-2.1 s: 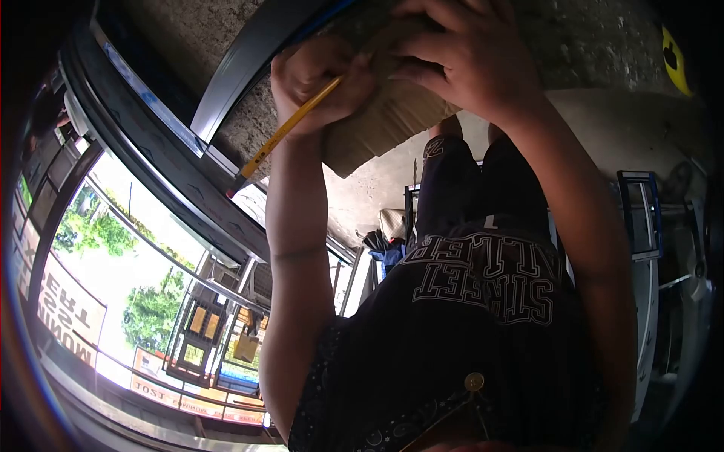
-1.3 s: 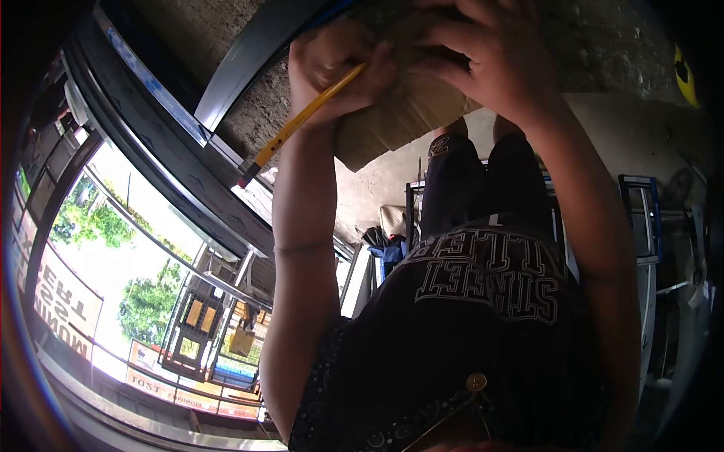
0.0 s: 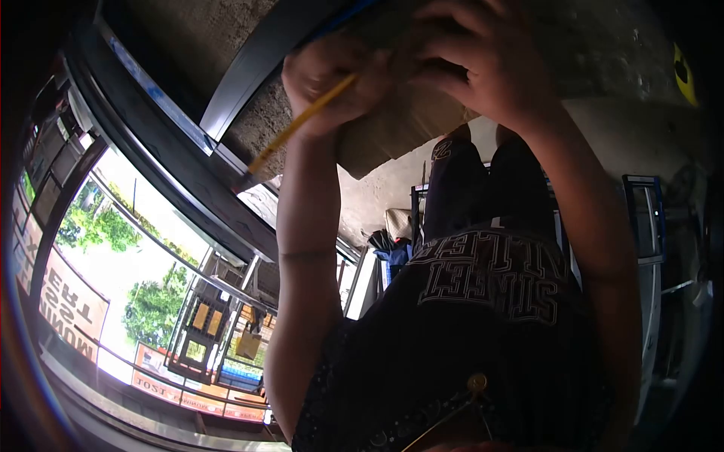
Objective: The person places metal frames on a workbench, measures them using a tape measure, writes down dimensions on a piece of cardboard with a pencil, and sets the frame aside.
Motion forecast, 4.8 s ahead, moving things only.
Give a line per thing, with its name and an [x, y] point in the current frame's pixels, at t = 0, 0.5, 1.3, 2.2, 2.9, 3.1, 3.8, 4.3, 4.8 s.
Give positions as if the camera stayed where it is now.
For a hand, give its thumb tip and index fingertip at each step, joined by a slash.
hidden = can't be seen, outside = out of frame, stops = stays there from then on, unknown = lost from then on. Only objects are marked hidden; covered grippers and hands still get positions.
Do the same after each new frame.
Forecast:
yellow pencil: [302, 122] [320, 129] [322, 129] [321, 128] [321, 129] [321, 127] [320, 128] [297, 110] [334, 147]
left hand: [381, 52]/[367, 66] [388, 53]/[372, 60] [395, 56]/[374, 62] [398, 50]/[377, 64] [395, 49]/[373, 62] [397, 49]/[372, 62] [395, 48]/[372, 60] [346, 44]/[318, 43] [354, 116]/[356, 127]

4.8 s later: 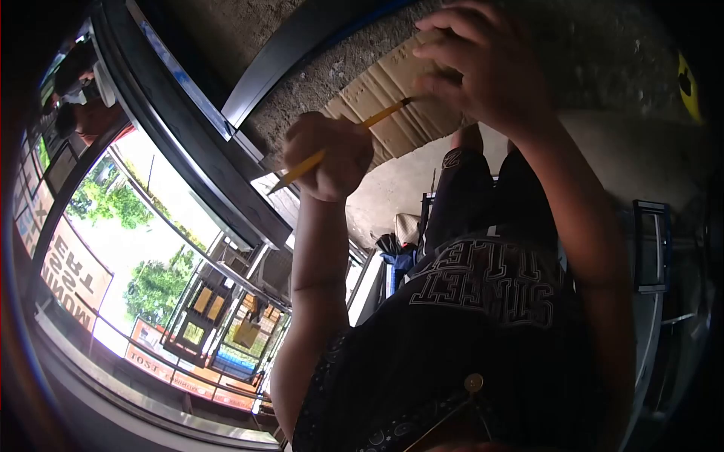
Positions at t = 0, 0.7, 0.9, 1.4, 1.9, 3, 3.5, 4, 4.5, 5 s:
yellow pencil: [337, 141] [338, 96] [338, 91] [354, 98] [299, 129] [318, 95] stops
left hand: [357, 116]/[357, 125] [384, 71]/[387, 76] [387, 60]/[390, 69] [395, 63]/[395, 66] [278, 102]/[309, 101] [379, 48]/[358, 68] stops
right hand: [429, 78]/[433, 60] [437, 78]/[440, 46] [439, 78]/[441, 44] [438, 82]/[436, 39] [428, 80]/[424, 38] [433, 73]/[439, 56] stops

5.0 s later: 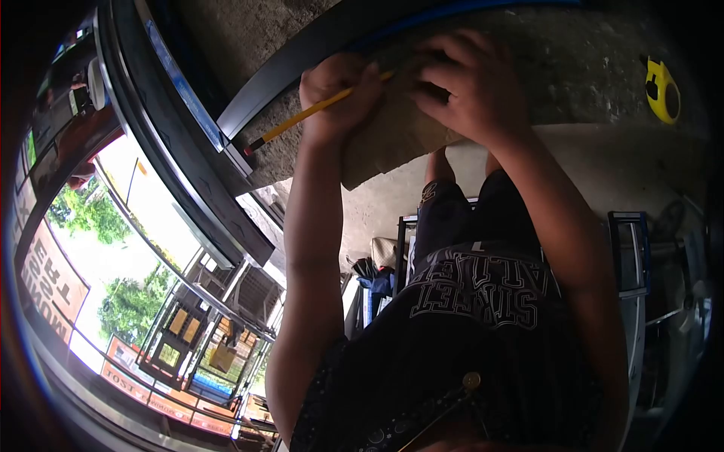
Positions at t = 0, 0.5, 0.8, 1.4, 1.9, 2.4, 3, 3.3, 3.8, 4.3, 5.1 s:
yellow pencil: [318, 107] [319, 107] [320, 107] [312, 101] [337, 179] [349, 193] [254, 130] [274, 135] [301, 105] [362, 60] [344, 82]
brown cardboard piece: [403, 119] [403, 119] [403, 119] [403, 119] [393, 125] [387, 120] [397, 99] [388, 109] stops
left hand: [376, 67]/[358, 82] [381, 68]/[362, 82] [380, 70]/[359, 83] [368, 67]/[352, 79] [351, 141]/[323, 131] [344, 171]/[332, 152] [287, 142]/[246, 121] [305, 135]/[280, 113] [348, 97]/[341, 89] [397, 61]/[393, 58] [400, 60]/[399, 68]
right hand: [424, 90]/[428, 75] [422, 92]/[430, 78] [421, 91]/[428, 76] [422, 91]/[425, 75] [415, 95]/[410, 62] [457, 191]/[461, 171] [460, 87]/[484, 61] [414, 99]/[434, 50] [426, 108]/[434, 54] [431, 106]/[441, 49] [435, 107]/[437, 47]

